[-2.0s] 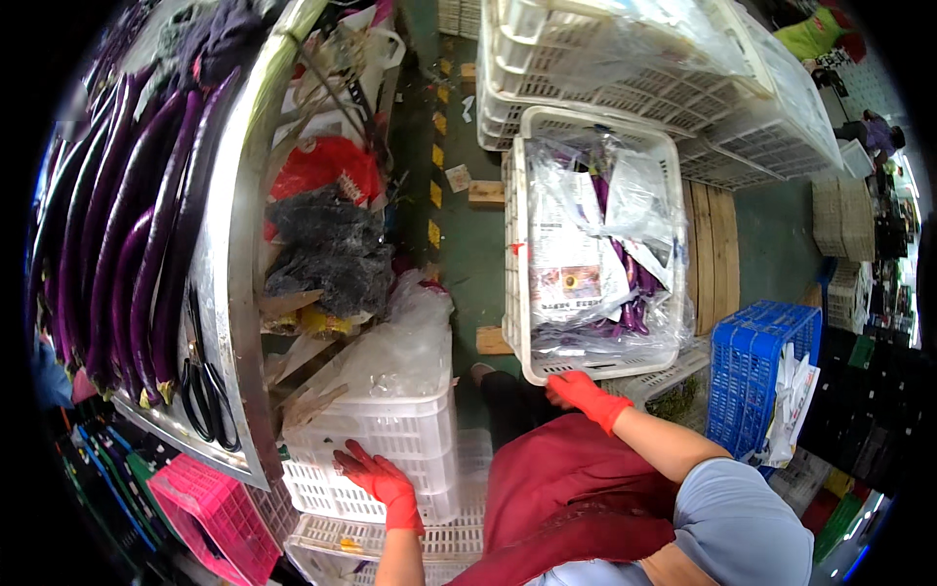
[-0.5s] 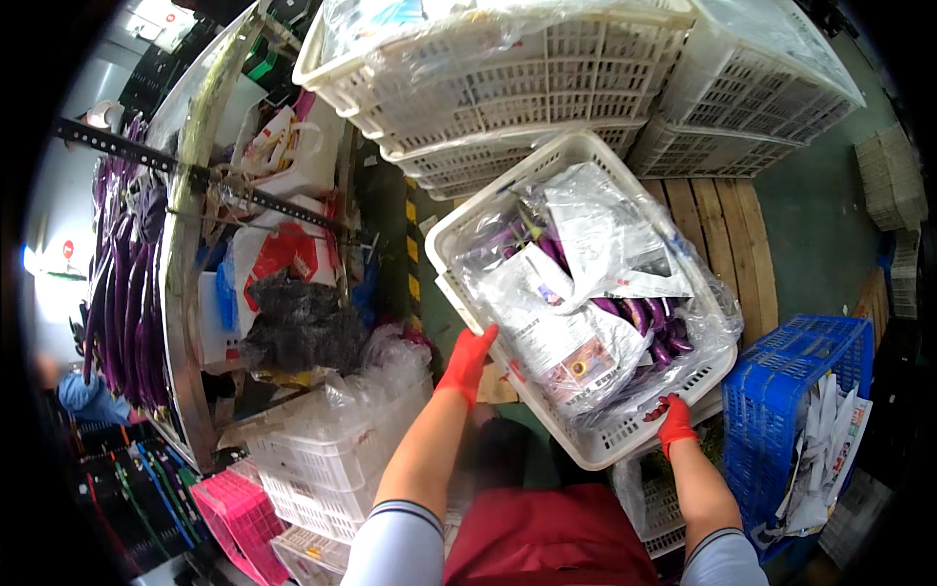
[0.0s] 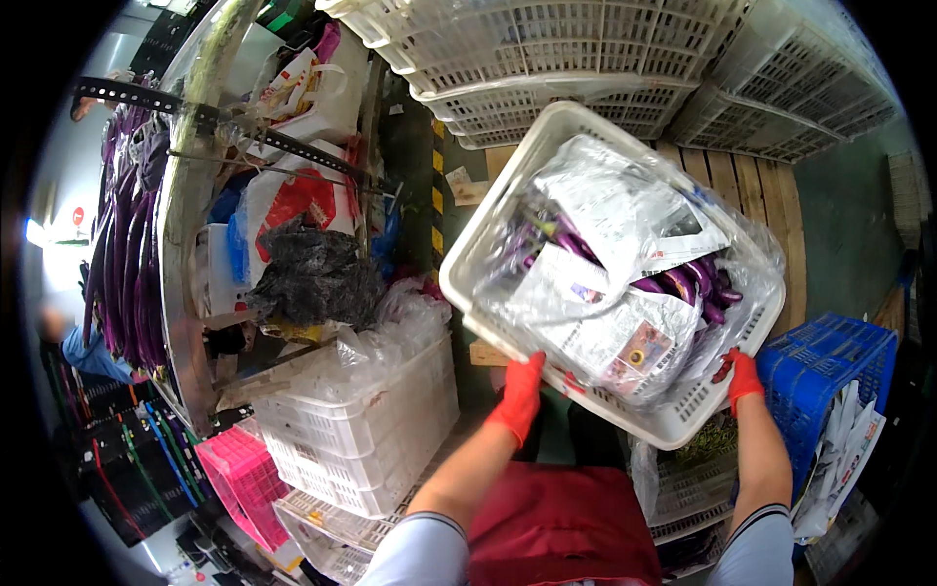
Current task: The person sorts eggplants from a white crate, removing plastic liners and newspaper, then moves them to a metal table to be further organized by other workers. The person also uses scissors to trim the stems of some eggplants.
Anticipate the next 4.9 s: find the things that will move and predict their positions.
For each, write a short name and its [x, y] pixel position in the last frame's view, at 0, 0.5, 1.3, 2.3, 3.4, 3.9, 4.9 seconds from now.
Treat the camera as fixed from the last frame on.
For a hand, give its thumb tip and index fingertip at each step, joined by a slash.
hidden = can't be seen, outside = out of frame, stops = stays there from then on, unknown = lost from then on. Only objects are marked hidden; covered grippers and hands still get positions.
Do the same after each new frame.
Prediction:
white plastic crate of eggplants: [612, 275] [610, 313] [606, 316] [591, 352] [345, 446] [355, 442] [358, 449]
clear plastic liner: [615, 290] [615, 290] [615, 290] [615, 290] [615, 290] [615, 290] [336, 472]
left hand: [541, 352]/[538, 346] [481, 345]/[459, 324] [477, 293]/[478, 306] [391, 441]/[408, 451] [234, 549]/[254, 547] [253, 510]/[238, 507] [306, 527]/[297, 515]
right hand: [732, 346]/[725, 357] [742, 313]/[738, 329] [738, 322]/[734, 338] [796, 294]/[796, 309] [475, 398]/[487, 404] [451, 546]/[465, 540] [292, 532]/[291, 519]

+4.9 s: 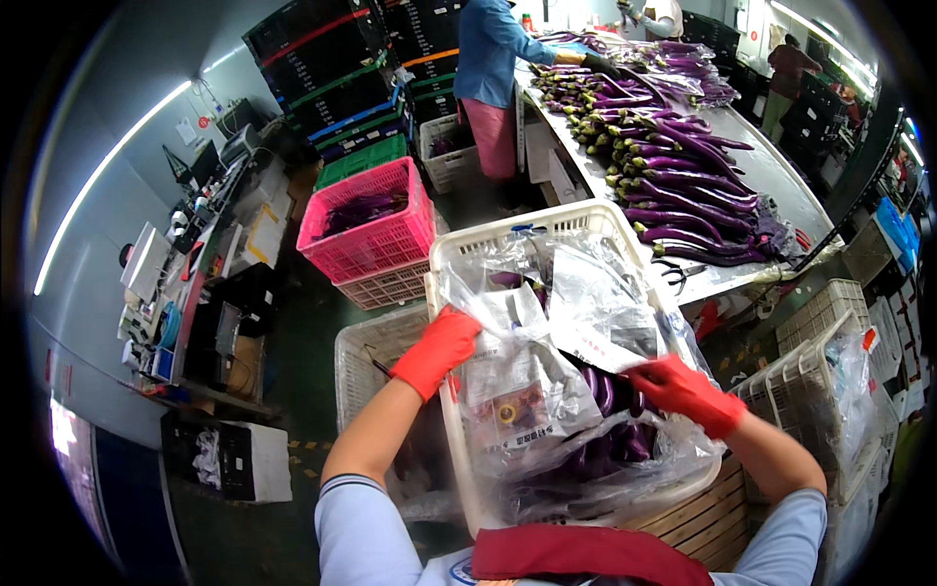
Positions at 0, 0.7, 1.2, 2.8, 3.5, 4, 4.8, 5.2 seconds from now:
clear plastic liner: [564, 374] [541, 228] [604, 462] [604, 462] [613, 492] [572, 525] [566, 524] [590, 513]
newspaper sheet with color photo: [515, 381] [515, 381] [515, 381] [415, 408] [450, 403] stops
newspaper sheet with red headline: [600, 308] [600, 308] [600, 308] [662, 296] [671, 303] stops
left hand: [470, 332]/[479, 320] [457, 229]/[449, 235] [549, 400]/[573, 345] [442, 484]/[454, 476] [524, 510]/[537, 487] [488, 573]/[476, 571] [463, 551]/[474, 541] [445, 539]/[458, 534]
right hand: [638, 384]/[630, 376] [616, 199]/[614, 213] [613, 341]/[604, 304] [682, 368]/[678, 335] [704, 480]/[700, 476] [657, 527]/[657, 513] [658, 527]/[652, 513] [708, 475]/[701, 459]

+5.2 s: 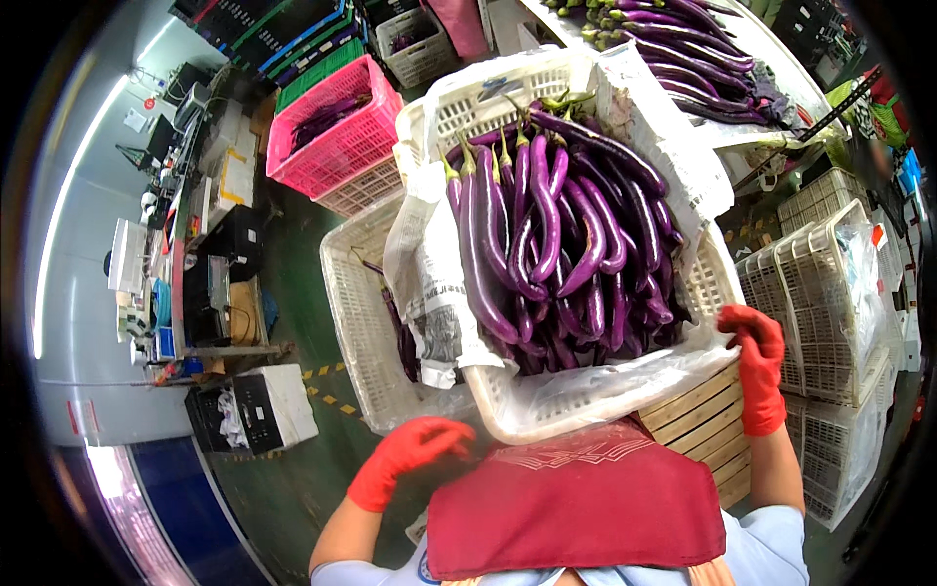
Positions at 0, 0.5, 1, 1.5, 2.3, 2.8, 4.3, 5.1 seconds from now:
bunch of long purple eggplants: hidden [592, 232] [596, 257] [609, 274] [590, 284] [484, 284] [470, 310] [508, 304]
long dark purple eggplant: hidden hidden hidden hidden [686, 209] [654, 213] [708, 233] [815, 194]
left hand: [459, 439]/[473, 429] [593, 289]/[581, 235] [593, 329]/[574, 281] [617, 354]/[602, 318] [619, 312]/[610, 268] [462, 331]/[507, 248] [483, 330]/[477, 283] [529, 321]/[529, 278]
right hand: [740, 334]/[731, 313] [625, 158]/[627, 140] [651, 255]/[637, 259] [618, 311]/[614, 289] [655, 415]/[647, 328] [655, 246]/[661, 229] [711, 318]/[709, 283] [848, 404]/[852, 386]

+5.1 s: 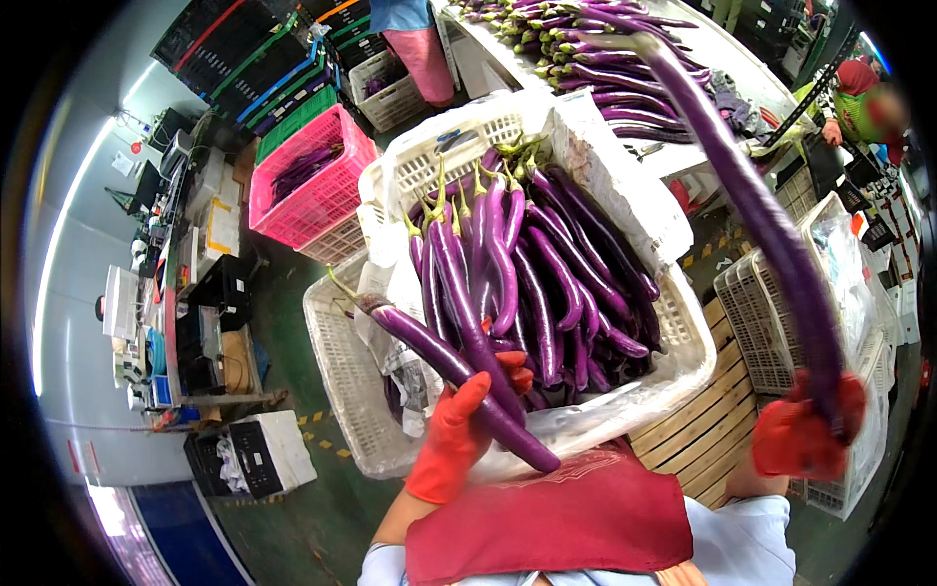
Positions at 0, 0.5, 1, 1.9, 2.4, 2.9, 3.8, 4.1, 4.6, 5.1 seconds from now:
bunch of long purple eggplants: [461, 359] [385, 360] [305, 437] [313, 477] [330, 478] [337, 497] [360, 474] [360, 467] [364, 465] [348, 483]
long dark purple eggplant: [761, 220] [430, 424] hidden hidden hidden hidden hidden hidden hidden hidden
long purple eggplant: hidden hidden hidden [568, 202] [568, 202] [568, 202] [555, 195] [541, 234] [576, 201] [514, 337]
left hand: [477, 376]/[484, 330] [366, 385]/[401, 315] [317, 469]/[308, 400] [329, 504]/[315, 455] [336, 501]/[325, 455] [354, 517]/[339, 477] [375, 491]/[361, 456] [373, 483]/[361, 450] [378, 480]/[366, 448] [368, 501]/[356, 462]
right hand: [818, 426]/[822, 406] [525, 430]/[481, 421] [522, 287]/[538, 279] [478, 344]/[450, 323] [533, 308]/[532, 299] [520, 323]/[505, 307] [576, 189]/[569, 196] [569, 230]/[562, 227] [601, 213]/[566, 223] [558, 367]/[517, 380]

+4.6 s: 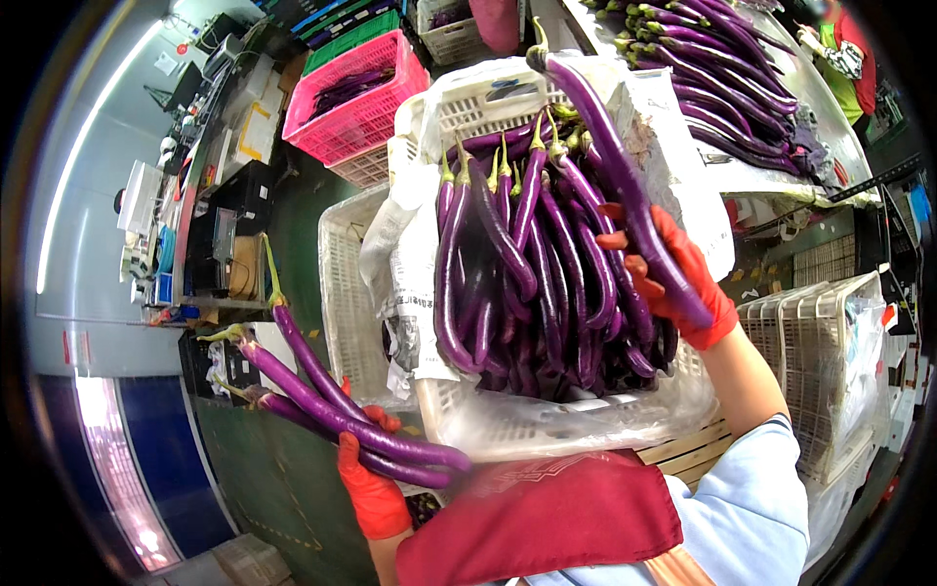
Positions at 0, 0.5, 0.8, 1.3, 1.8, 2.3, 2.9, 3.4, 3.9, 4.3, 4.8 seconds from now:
bunch of long purple eggplants: [334, 410] [314, 424] [276, 440] [261, 423] [254, 319] [282, 370] [281, 373] [280, 379] [283, 395] stops
long purple eggplant: [630, 190] [519, 325] [406, 376] hidden hidden hidden hidden hidden hidden hidden hidden
left hand: [342, 433]/[341, 390] [329, 449]/[329, 402] [289, 461]/[291, 421] [269, 437]/[288, 422] [296, 370]/[317, 359] [292, 399]/[299, 361] [289, 397]/[296, 368] [295, 405]/[299, 376] [296, 416]/[297, 389] [296, 411]/[300, 385] [285, 413]/[295, 387]
right hand: [653, 213]/[612, 210] [557, 368]/[509, 370] [427, 387]/[412, 381] [381, 379]/[383, 335] [466, 297]/[463, 273] [590, 280]/[584, 257] [466, 303]/[465, 292] [483, 264]/[494, 251] [495, 296]/[529, 281] [604, 264]/[600, 261] [598, 248]/[575, 225]

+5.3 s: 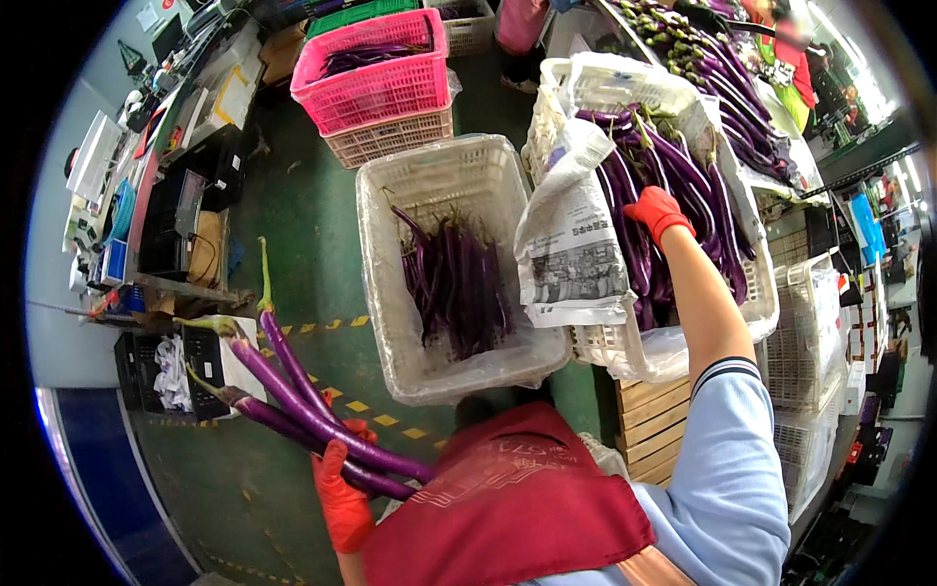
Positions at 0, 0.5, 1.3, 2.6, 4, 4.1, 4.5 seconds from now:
bunch of long purple eggplants: [307, 418] [297, 408] [251, 394] [286, 180] [379, 46] stops
slender purple eggplant: [654, 176] [677, 182] [255, 304] [280, 153] hidden hidden hidden
left hand: [337, 439]/[323, 404] [313, 433]/[308, 400] [244, 425]/[238, 388] [240, 194]/[250, 182] [369, 88]/[371, 90] [374, 85]/[376, 92] [413, 65]/[416, 72]
right hand: [624, 210]/[642, 205] [682, 178]/[679, 168] [260, 335]/[258, 307] [245, 210]/[246, 207] [457, 131]/[455, 138] [460, 125]/[459, 132] [459, 67]/[463, 75]

